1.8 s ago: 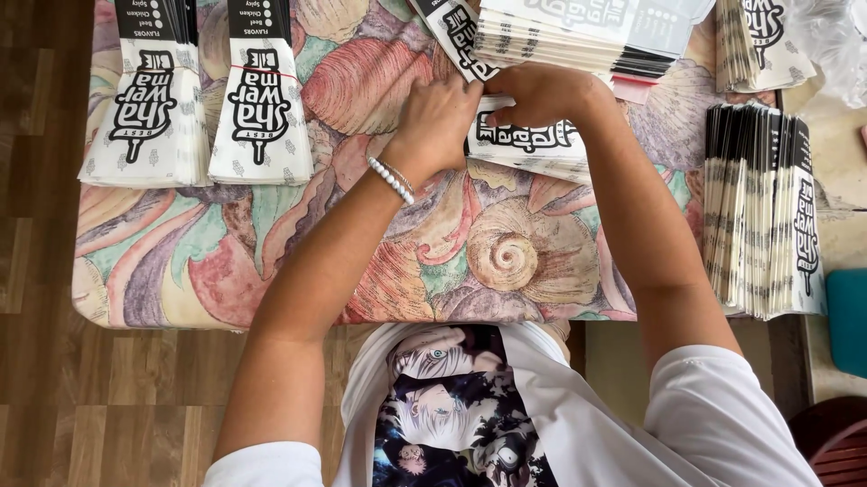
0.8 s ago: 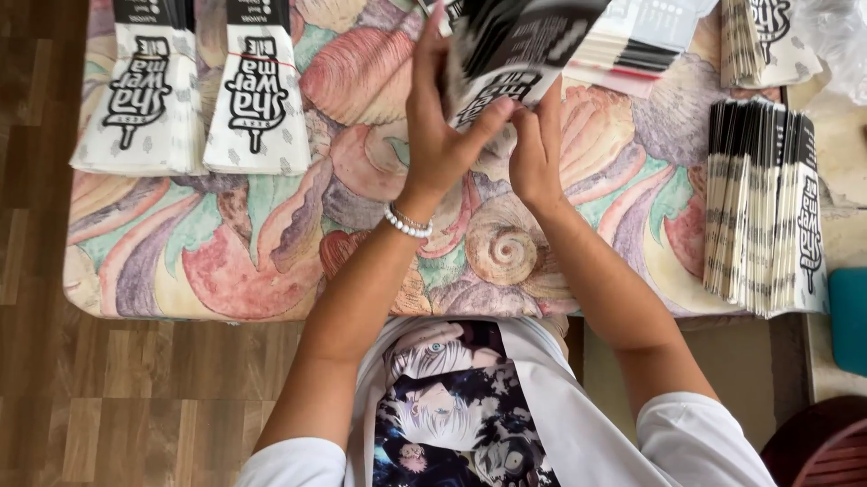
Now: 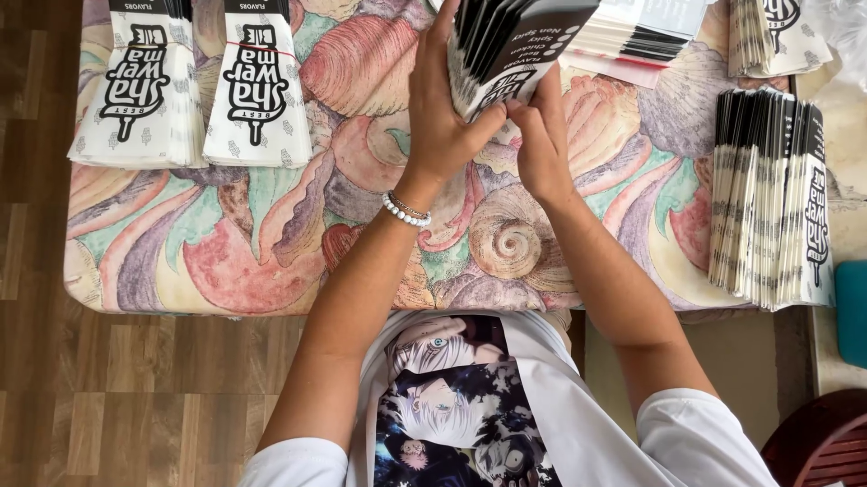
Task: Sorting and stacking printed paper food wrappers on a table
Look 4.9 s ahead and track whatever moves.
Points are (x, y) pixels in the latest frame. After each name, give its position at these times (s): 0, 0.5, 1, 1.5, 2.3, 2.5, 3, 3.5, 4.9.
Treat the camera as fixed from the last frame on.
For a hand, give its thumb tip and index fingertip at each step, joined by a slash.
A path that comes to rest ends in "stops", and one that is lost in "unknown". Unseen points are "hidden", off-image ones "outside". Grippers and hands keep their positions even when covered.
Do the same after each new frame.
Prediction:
loose stack of black-and-white shawarma wrappers: (504, 65) (523, 72) (523, 73) (525, 72) (512, 77) (509, 81) (511, 78) (520, 78) (501, 81)
left hand: (500, 101)/(447, 0) (515, 118)/(453, 6) (515, 126)/(443, 4) (516, 121)/(440, 10) (504, 115)/(436, 10) (499, 109)/(440, 14) (502, 116)/(454, 21) (496, 109)/(467, 51) (503, 119)/(459, 51)
right hand: (510, 103)/(510, 51) (554, 121)/(528, 92) (600, 98)/(526, 46) (573, 85)/(516, 56) (554, 83)/(493, 68) (550, 97)/(506, 66) (565, 112)/(504, 77) (521, 122)/(519, 124) (508, 132)/(507, 86)

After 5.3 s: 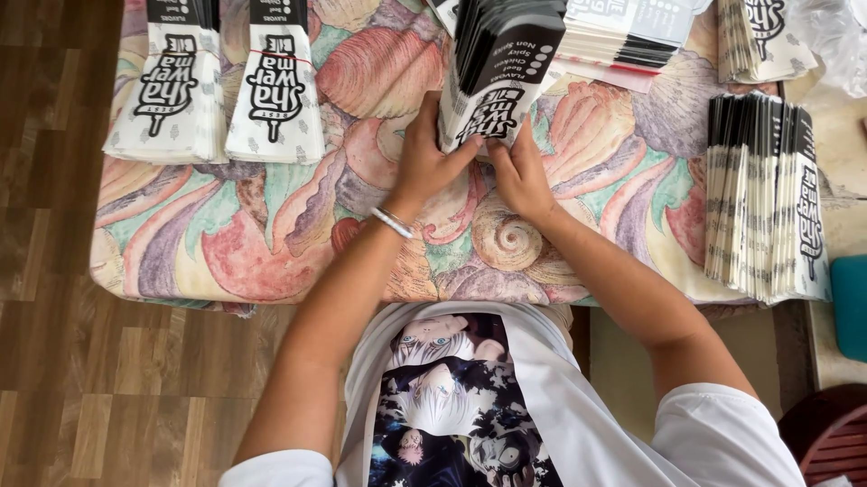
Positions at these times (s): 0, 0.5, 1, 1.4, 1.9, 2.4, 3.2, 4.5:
loose stack of black-and-white shawarma wrappers: (494, 81) (502, 88) (506, 81) (515, 104) (517, 108) (515, 92) (481, 100) (505, 155)
left hand: (479, 136)/(458, 108) (483, 141)/(463, 102) (476, 151)/(445, 86) (494, 164)/(452, 89) (485, 152)/(457, 99) (506, 141)/(453, 74) (492, 135)/(473, 107) (438, 169)/(469, 118)
right hand: (493, 135)/(490, 117) (501, 142)/(497, 131) (492, 143)/(503, 97) (502, 146)/(502, 142) (502, 149)/(496, 144) (513, 149)/(499, 135) (503, 120)/(501, 61) (536, 209)/(520, 104)

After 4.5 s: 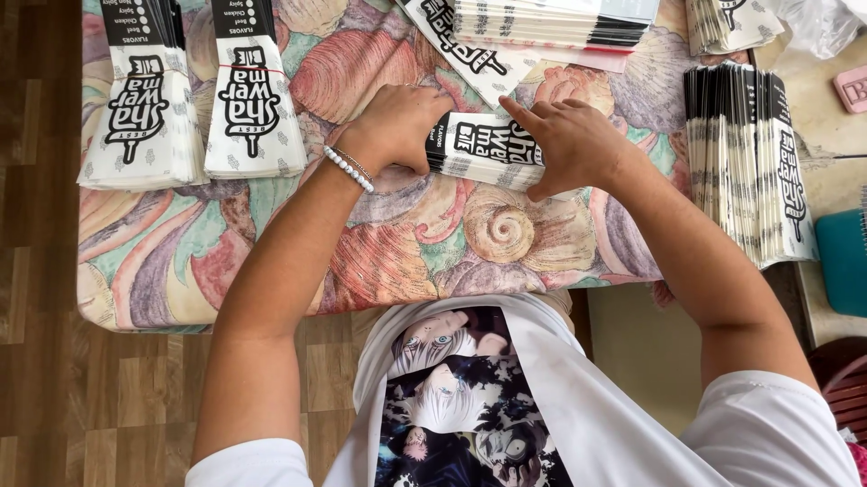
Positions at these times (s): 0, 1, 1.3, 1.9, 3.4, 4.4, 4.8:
loose stack of black-and-white shawarma wrappers: (490, 149) (490, 149) (489, 149) (492, 147) (499, 139) (505, 71) (503, 75)
left hand: (424, 169)/(450, 115) (413, 176)/(431, 120) (420, 156)/(440, 118) (421, 161)/(462, 106) (415, 137)/(463, 76) (510, 102)/(469, 64) (509, 101)/(466, 56)
right hand: (525, 200)/(500, 96) (535, 199)/(507, 97) (534, 199)/(510, 94) (530, 197)/(508, 91) (489, 117)/(482, 109) (517, 103)/(499, 80) (519, 110)/(507, 93)

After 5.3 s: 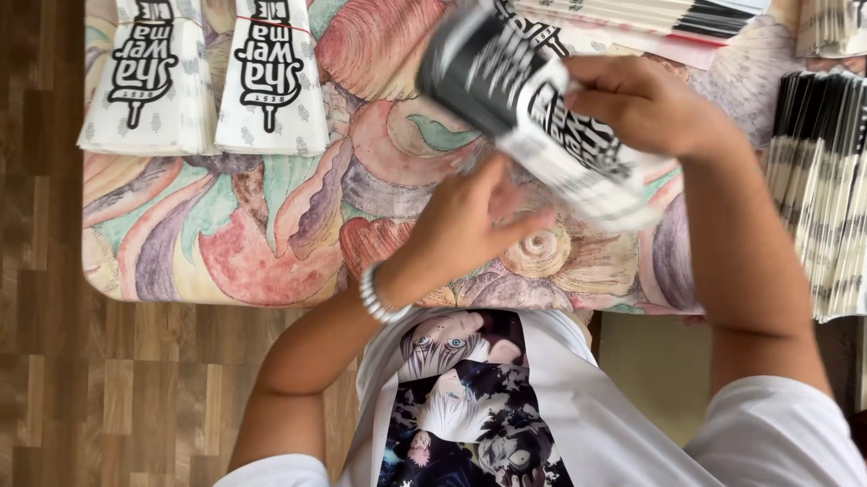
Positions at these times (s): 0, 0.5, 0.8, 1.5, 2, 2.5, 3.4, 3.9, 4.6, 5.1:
loose stack of black-and-white shawarma wrappers: (542, 122) (556, 142) (557, 137) (558, 137) (556, 136) (561, 135) (554, 136) (551, 134) stops
left hand: (541, 225)/(518, 188) (482, 174)/(504, 98) (483, 175)/(492, 108) (481, 172)/(493, 109) (479, 164)/(499, 101) (482, 167)/(493, 110) (505, 171)/(521, 112) (497, 164)/(501, 135) stops
right hand: (565, 99)/(552, 109) (560, 109)/(525, 97) (557, 176)/(544, 78) (577, 186)/(556, 71) (585, 190)/(569, 70) (568, 138)/(572, 91) (532, 173)/(545, 93) (536, 179)/(548, 76) (541, 147)/(555, 87) (529, 165)/(539, 102)

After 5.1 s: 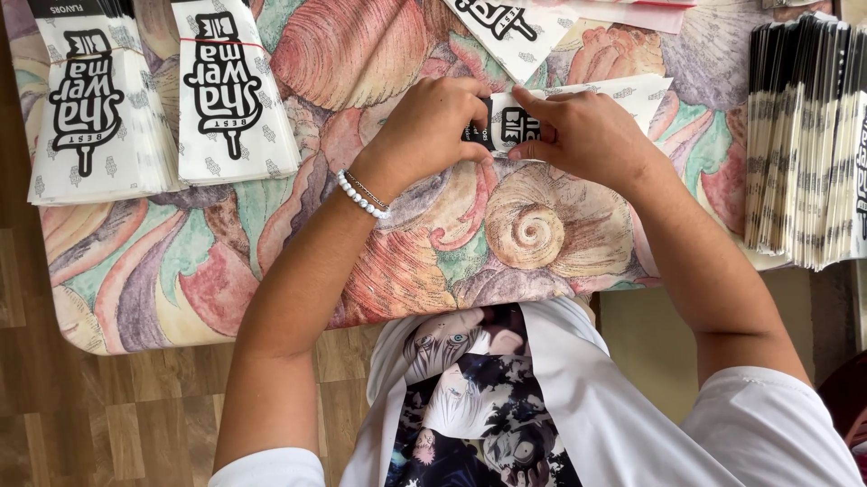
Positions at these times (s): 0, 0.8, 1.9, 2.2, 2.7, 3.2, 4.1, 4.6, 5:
loose stack of black-and-white shawarma wrappers: (526, 124) (529, 125) (547, 125) (541, 126) stops
left hand: (486, 163)/(477, 134) (517, 135)/(516, 85) (517, 151)/(511, 82) (515, 153)/(509, 84) (516, 153)/(514, 85) (512, 155)/(511, 85) (515, 156)/(511, 88) (512, 159)/(511, 115) (492, 156)/(509, 104)
right hand: (513, 157)/(514, 91) (510, 151)/(513, 89) (615, 163)/(651, 43) (507, 122)/(516, 61) (553, 162)/(581, 76) (581, 169)/(616, 73) (536, 164)/(554, 86) (572, 170)/(593, 90) (574, 171)/(593, 89)

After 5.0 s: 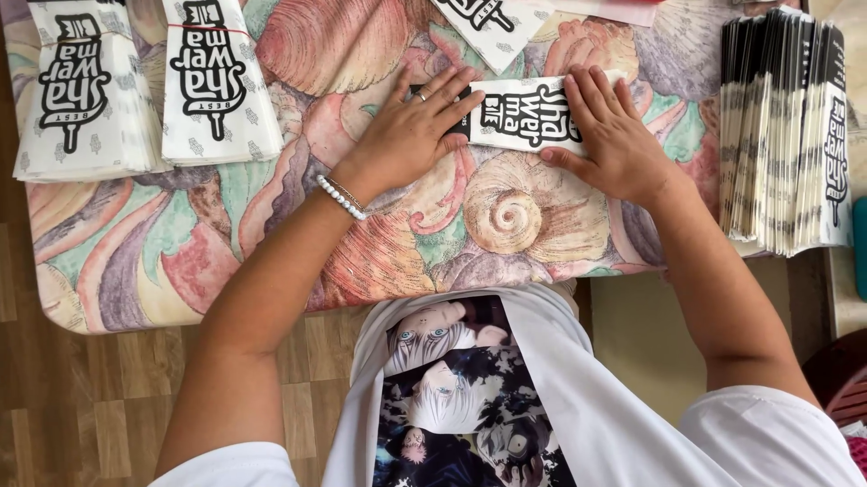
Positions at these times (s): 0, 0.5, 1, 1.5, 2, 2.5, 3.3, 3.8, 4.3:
loose stack of black-and-white shawarma wrappers: (515, 114) (513, 112) (511, 119) (496, 98) outside (381, 50) (289, 192) (380, 96) (358, 96)
left hand: (469, 140)/(485, 89) (469, 142)/(496, 67) (461, 163)/(480, 83) (470, 110)/(517, 6) (416, 13)/outside (397, 76)/(369, 32) (271, 106)/(298, 153) (176, 16)/outside (207, 27)/(211, 25)
right hand: (548, 154)/(567, 75) (520, 135)/(538, 51) (534, 107)/(532, 70) (534, 82)/(543, 83) (437, 51)/outside (440, 108)/(426, 42) (381, 198)/(354, 219) (391, 92)/(380, 88) (386, 96)/(352, 69)

